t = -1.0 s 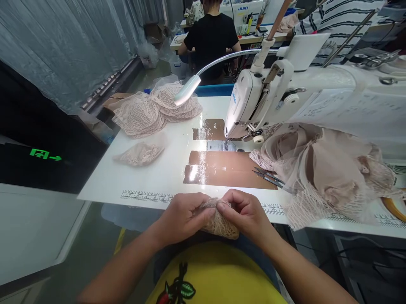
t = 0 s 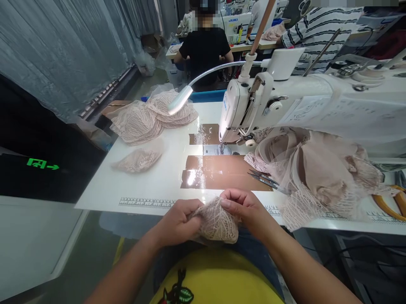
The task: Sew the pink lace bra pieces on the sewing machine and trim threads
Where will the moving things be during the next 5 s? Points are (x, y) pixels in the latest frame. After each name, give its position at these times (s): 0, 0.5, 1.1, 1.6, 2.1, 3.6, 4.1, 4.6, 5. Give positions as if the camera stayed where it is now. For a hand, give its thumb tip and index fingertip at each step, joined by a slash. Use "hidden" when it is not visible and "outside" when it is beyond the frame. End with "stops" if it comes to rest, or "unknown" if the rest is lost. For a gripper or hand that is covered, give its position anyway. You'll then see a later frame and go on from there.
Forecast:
pink lace bra cup: (217, 221) (216, 223) (227, 233) (234, 215) (224, 218) (225, 211) (236, 243) (232, 233) (233, 230)
left hand: (200, 221)/(201, 224) (193, 204)/(198, 191) (192, 218)/(200, 217) (225, 232)/(233, 197) (197, 211)/(210, 208) unknown
right hand: (222, 200)/(224, 208) (227, 205)/(228, 211) (253, 214)/(245, 214) (251, 197)/(248, 204) (262, 191)/(255, 197) (259, 180)/(253, 191) (242, 231)/(241, 230) (230, 220)/(234, 224) (231, 219)/(234, 223)

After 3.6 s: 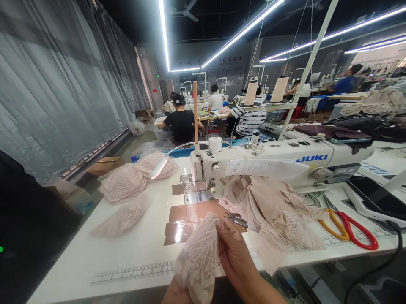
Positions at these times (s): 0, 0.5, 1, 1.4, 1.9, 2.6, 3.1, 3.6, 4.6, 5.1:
pink lace bra cup: (199, 258) (204, 287) (206, 281) (210, 281) (208, 282) (210, 284) (209, 280) (199, 271) (194, 252) (182, 201)
right hand: (218, 221)/(218, 233) (204, 269)/(210, 273) (202, 266)/(208, 272) (206, 268)/(210, 271) (206, 267)/(211, 273) (204, 266)/(209, 272) (202, 263)/(207, 269) (205, 248)/(204, 253) (199, 230)/(202, 236) (210, 205)/(209, 211)

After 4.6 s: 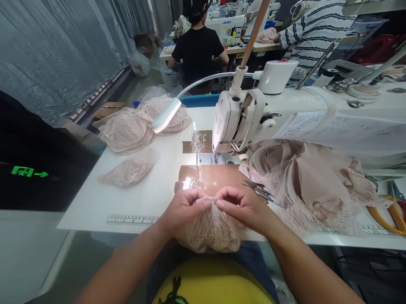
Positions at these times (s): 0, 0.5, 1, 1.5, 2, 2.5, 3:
pink lace bra cup: (209, 226) (198, 160) (203, 160) (202, 162) (201, 157) (195, 156) (164, 178)
left hand: (211, 201)/(207, 207) (203, 166)/(200, 174) (214, 176)/(212, 183) (213, 169)/(219, 166) (211, 166)/(219, 163) (209, 166)/(213, 157) (143, 177)/(144, 167)
right hand: (216, 202)/(218, 206) (234, 173)/(229, 179) (229, 182)/(221, 185) (228, 174)/(218, 171) (229, 174)/(218, 171) (226, 172)/(216, 168) (223, 172)/(216, 169)

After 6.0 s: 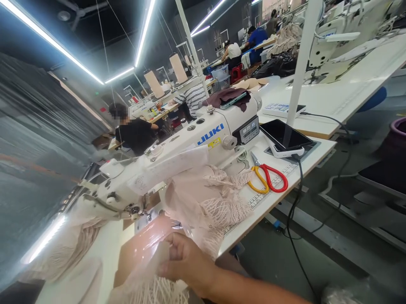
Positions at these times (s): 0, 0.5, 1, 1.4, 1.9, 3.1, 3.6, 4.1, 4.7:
pink lace bra cup: (149, 287) (138, 298) outside outside outside outside outside outside outside
right hand: (158, 278)/(159, 251) (152, 253)/(155, 272) (124, 287)/(142, 285) (114, 303)/(130, 296) outside/(130, 303) outside outside outside/(120, 300) (112, 288)/(119, 290)

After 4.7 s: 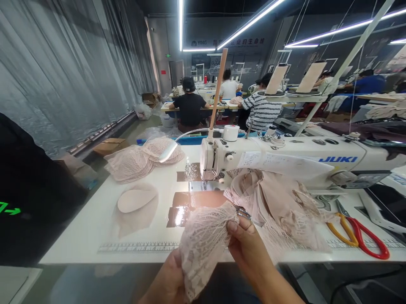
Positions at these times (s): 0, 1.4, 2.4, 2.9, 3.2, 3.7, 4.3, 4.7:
pink lace bra cup: (206, 243) (197, 252) (203, 241) (202, 237) (190, 218) (189, 193) (191, 197) (189, 192)
left hand: (207, 272)/(206, 266) (197, 235)/(201, 240) (201, 223)/(204, 215) (203, 219)/(204, 226) (183, 200)/(180, 208) (202, 200)/(202, 204) (205, 196)/(206, 198) (205, 193)/(206, 191)
right hand: (229, 222)/(225, 226) (202, 233)/(207, 241) (206, 220)/(211, 227) (205, 217)/(210, 223) (211, 203)/(211, 207) (216, 194)/(210, 197) (216, 201)/(207, 198) (217, 199)/(206, 193)

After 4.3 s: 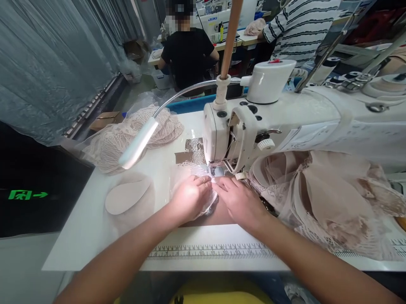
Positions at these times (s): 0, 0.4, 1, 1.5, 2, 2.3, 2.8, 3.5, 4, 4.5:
pink lace bra cup: (193, 189) (191, 181) (192, 177) (194, 216) (197, 219) (196, 213) (202, 217) (197, 205) (195, 199) (194, 199)
left hand: (213, 190)/(214, 190) (212, 184)/(214, 179) (208, 182)/(210, 170) (202, 220)/(214, 211) (203, 203)/(195, 197) (181, 176)/(169, 177) (212, 204)/(218, 197) (202, 191)/(212, 175) (203, 198)/(203, 203) (202, 201)/(204, 203)
right hand: (228, 192)/(214, 187) (228, 188)/(214, 180) (231, 191)/(214, 182) (225, 192)/(212, 191) (225, 195)/(212, 197) (225, 196)/(212, 196) (230, 194)/(217, 189) (226, 191)/(214, 184) (228, 188)/(219, 189) (231, 214)/(220, 213)

